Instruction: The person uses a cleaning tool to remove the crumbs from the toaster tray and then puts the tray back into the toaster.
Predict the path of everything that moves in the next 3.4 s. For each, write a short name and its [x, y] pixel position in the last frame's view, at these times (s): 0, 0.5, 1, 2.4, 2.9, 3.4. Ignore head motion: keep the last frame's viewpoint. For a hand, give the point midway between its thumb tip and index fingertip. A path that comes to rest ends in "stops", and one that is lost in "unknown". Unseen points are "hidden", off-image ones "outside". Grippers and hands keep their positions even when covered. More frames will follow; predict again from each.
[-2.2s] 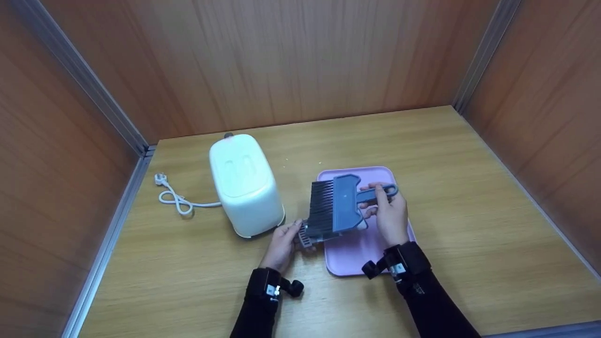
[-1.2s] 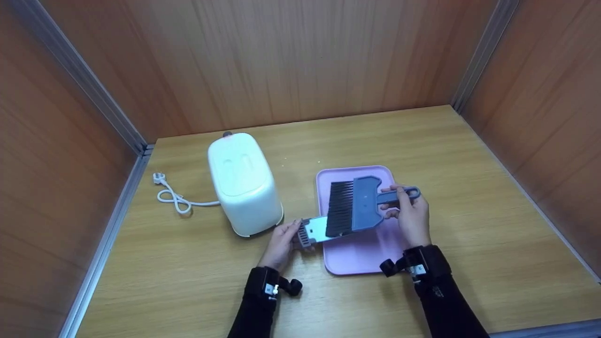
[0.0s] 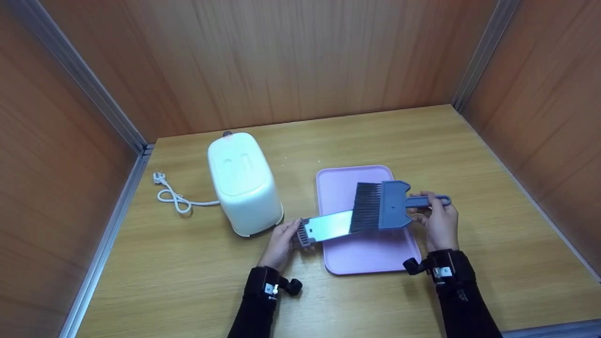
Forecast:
blue-grey hand brush with black bristles: [392, 205] [400, 206] [406, 209] [352, 203] [346, 210] [349, 212]
metal toaster crumb tray: [330, 226] [330, 226] [330, 226] [326, 234] [317, 238] [308, 236]
right hand: [422, 193] [430, 195] [437, 198] [381, 192] [374, 199] [375, 201]

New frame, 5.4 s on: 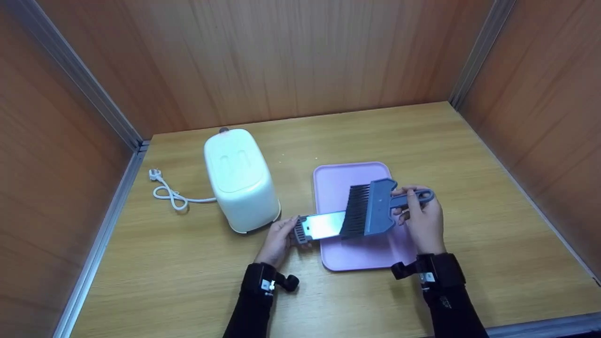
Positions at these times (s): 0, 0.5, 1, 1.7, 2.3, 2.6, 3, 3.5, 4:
blue-grey hand brush with black bristles: [378, 207] [386, 208] [389, 210] [393, 210] [398, 211] [403, 210] [403, 198] [358, 201] [347, 205]
right hand: [404, 190] [412, 191] [417, 194] [422, 194] [428, 195] [433, 194] [435, 189] [389, 193] [375, 196]

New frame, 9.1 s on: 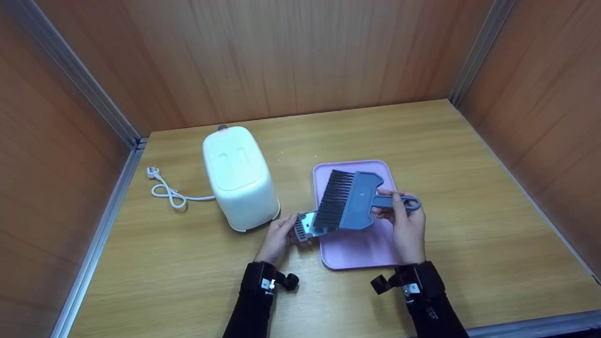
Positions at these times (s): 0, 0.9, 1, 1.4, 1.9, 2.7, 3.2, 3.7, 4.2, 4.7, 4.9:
blue-grey hand brush with black bristles: [359, 201] [355, 208] [357, 208] [364, 207] [376, 205] [387, 202] [390, 201] [393, 200] [394, 198] stops
metal toaster crumb tray: [311, 225] [310, 224] [312, 224] [318, 223] [324, 221] stops
right hand: [390, 194] [383, 197] [384, 196] [390, 195] [402, 195] [412, 193] [415, 192] [417, 191] [419, 189] stops

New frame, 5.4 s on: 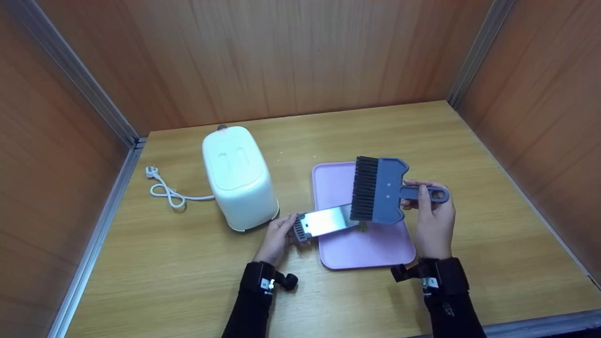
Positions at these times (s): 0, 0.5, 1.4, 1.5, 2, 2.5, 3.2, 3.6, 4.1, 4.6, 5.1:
blue-grey hand brush with black bristles: [388, 191] [346, 199] [353, 200] [355, 200] [364, 199] [373, 198] [380, 196] [379, 197] [381, 196] [385, 195] [383, 184]
metal toaster crumb tray: [327, 222] [307, 226] [316, 223] [317, 223] [323, 222] stops
right hand: [416, 185] [373, 188] [377, 187] [378, 187] [387, 185] [395, 185] [401, 185] [400, 186] [404, 186] [408, 185] [409, 174]

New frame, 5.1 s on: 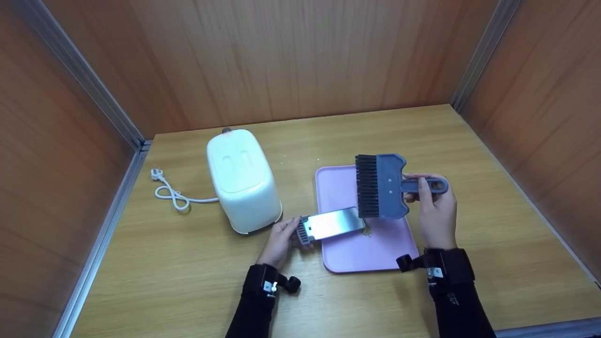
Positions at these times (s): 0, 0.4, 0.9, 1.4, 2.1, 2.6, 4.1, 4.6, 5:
blue-grey hand brush with black bristles: [390, 187] [367, 194] [351, 202] [352, 206] [376, 205] [384, 206] [393, 208] [396, 207] [396, 201]
metal toaster crumb tray: [331, 224] [327, 228] [326, 232] [310, 230] [325, 226] stops
right hand: [416, 178] [397, 184] [380, 194] [379, 195] [405, 194] [414, 193] [423, 193] [426, 192] [430, 188]

